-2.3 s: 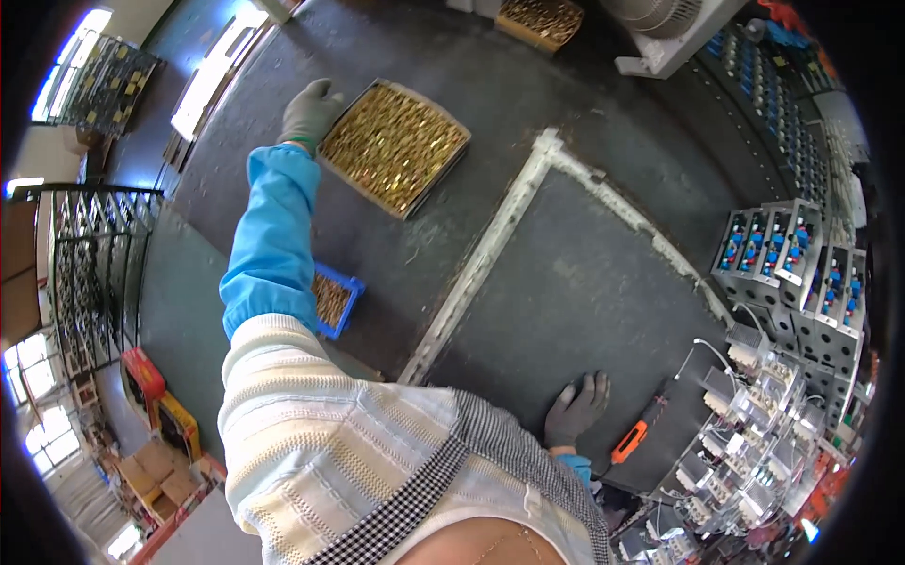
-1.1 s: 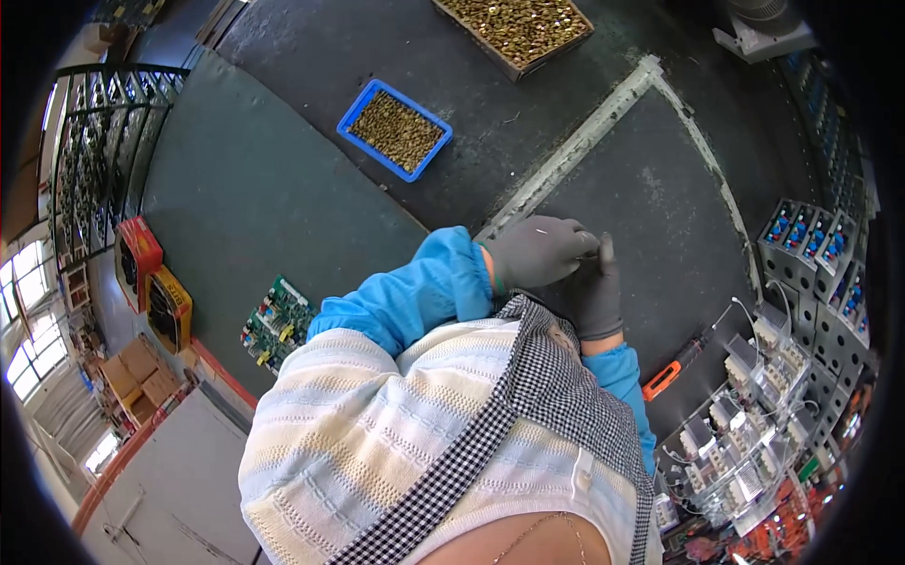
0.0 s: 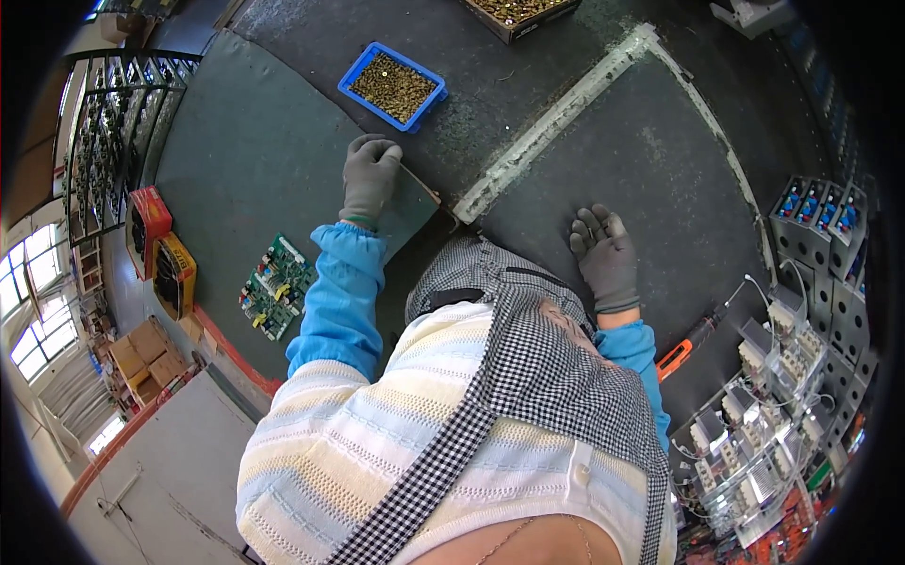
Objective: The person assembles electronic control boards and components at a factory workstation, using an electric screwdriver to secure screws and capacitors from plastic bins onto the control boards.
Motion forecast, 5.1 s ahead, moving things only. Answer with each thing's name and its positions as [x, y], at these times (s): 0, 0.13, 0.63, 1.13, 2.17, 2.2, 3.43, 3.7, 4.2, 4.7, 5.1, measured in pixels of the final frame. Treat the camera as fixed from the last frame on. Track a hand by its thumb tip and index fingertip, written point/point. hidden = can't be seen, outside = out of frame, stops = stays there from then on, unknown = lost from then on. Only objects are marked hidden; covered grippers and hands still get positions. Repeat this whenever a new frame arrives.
orange electric screwdriver: [680, 353] [680, 353] [680, 353] [680, 353] [680, 353] [680, 353] [680, 353] [677, 335] [680, 356] [676, 430] [674, 432]
left hand: [392, 152]/[385, 148] [404, 169]/[400, 164] [440, 193]/[435, 180] [439, 196]/[432, 185] [649, 305]/[633, 309] [649, 308]/[633, 315] [679, 308]/[676, 281] [679, 312]/[679, 272] [685, 323]/[676, 313] [690, 403]/[683, 397] [681, 422]/[682, 408]
right hand: [614, 218]/[596, 210] [612, 216]/[594, 209] [606, 212]/[588, 207] [598, 215]/[579, 209] [646, 338]/[657, 320] [642, 341]/[651, 323] [645, 490]/[653, 489] [641, 552]/[650, 552] [645, 533]/[649, 529] [657, 529]/[665, 525] [659, 560]/[667, 556]

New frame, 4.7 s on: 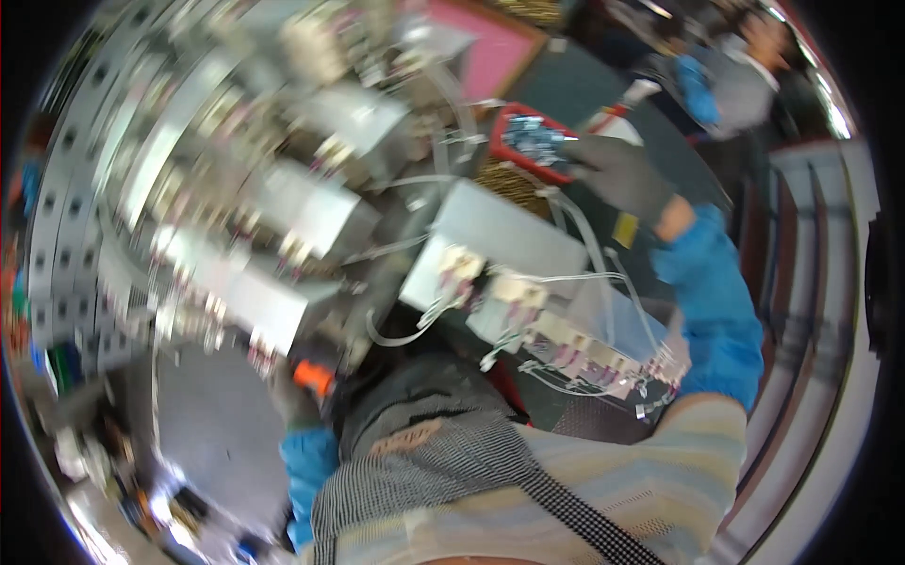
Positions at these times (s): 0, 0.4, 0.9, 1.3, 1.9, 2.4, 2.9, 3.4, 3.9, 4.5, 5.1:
orange electric screwdriver: [304, 373] [326, 342] [316, 334] stops
left hand: [282, 352]/[291, 348] [322, 320]/[312, 323] [273, 386]/[262, 382] [235, 432]/[230, 428] [339, 467]/[352, 470] [352, 453]/[368, 469] [343, 437]/[361, 439] [274, 425]/[283, 423] [271, 430]/[283, 437] [271, 427]/[284, 434] [297, 462]/[304, 449]
right hand: [582, 174]/[570, 153] [626, 206]/[605, 176] [451, 438]/[398, 415] [303, 530]/[277, 523] [358, 479]/[349, 460] [372, 473]/[364, 461] [375, 441]/[367, 431] [466, 347]/[461, 344] [455, 315]/[451, 315] [420, 349]/[419, 353] [416, 369]/[415, 363]

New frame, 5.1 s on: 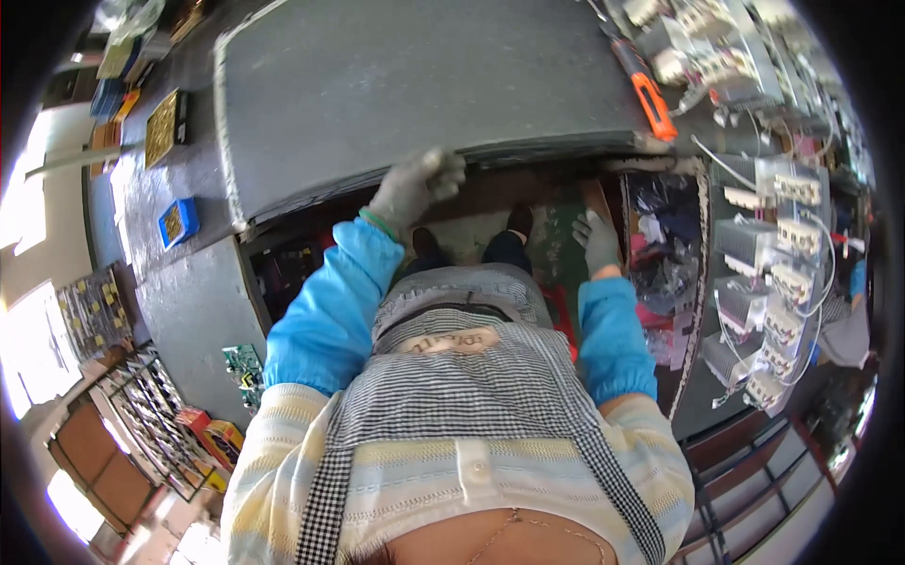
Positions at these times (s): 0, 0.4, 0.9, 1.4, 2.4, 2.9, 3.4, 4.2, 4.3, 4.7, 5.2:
red plastic stool: [561, 322] [561, 322] [561, 322] [561, 322] [561, 322] [561, 322] [561, 322] [464, 342] [455, 330] [480, 379] [505, 360]
thin blue strip: hidden [355, 241] hidden hidden [387, 212] [313, 211] [372, 166] [382, 235] [379, 226] [316, 265] hidden
left hand: [433, 154]/[445, 153] [343, 275]/[351, 277] [340, 269]/[349, 268] [374, 231]/[383, 243] [410, 235]/[416, 232] [294, 204]/[292, 208] [351, 197]/[368, 194] [423, 357]/[432, 356] [426, 348]/[433, 348] [381, 338]/[388, 336] [439, 371]/[446, 364]
right hand: [591, 213]/[586, 209] [496, 96]/[492, 80] [422, 99]/[422, 85] [411, 104]/[413, 87] [409, 101]/[412, 83] [388, 140]/[378, 124] [415, 230]/[399, 211] [390, 223]/[388, 214] [390, 199]/[396, 197] [311, 259]/[315, 263] [283, 257]/[279, 256]

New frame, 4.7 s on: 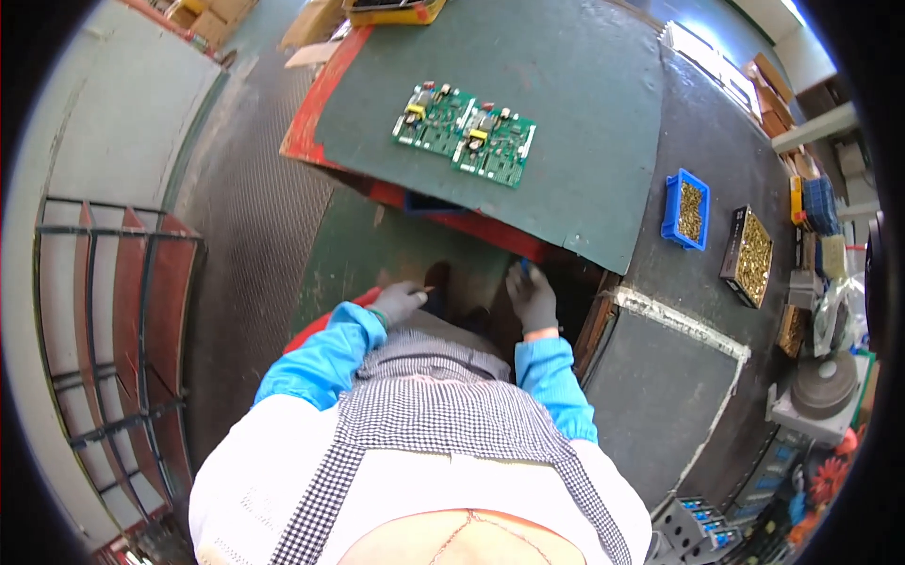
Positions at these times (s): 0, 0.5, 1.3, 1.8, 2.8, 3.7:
blue bin of black caps and scissors: [433, 205] [433, 205] hidden hidden [434, 275] [572, 382]
green circuit board: [434, 119] [434, 119] [434, 119] [456, 122] [501, 110] [501, 110]
green circuit board: [495, 144] [495, 144] [495, 144] [514, 139] [560, 147] [560, 147]
left hand: [422, 299]/[418, 294] [360, 319]/[362, 320] [419, 230]/[422, 234] [450, 149]/[452, 151] [419, 305]/[418, 293] [566, 295]/[579, 270]
right hand: [535, 271]/[527, 264] [555, 237]/[559, 226] [464, 210]/[471, 181] [438, 161]/[478, 134] [508, 268]/[527, 248] [558, 462]/[577, 437]

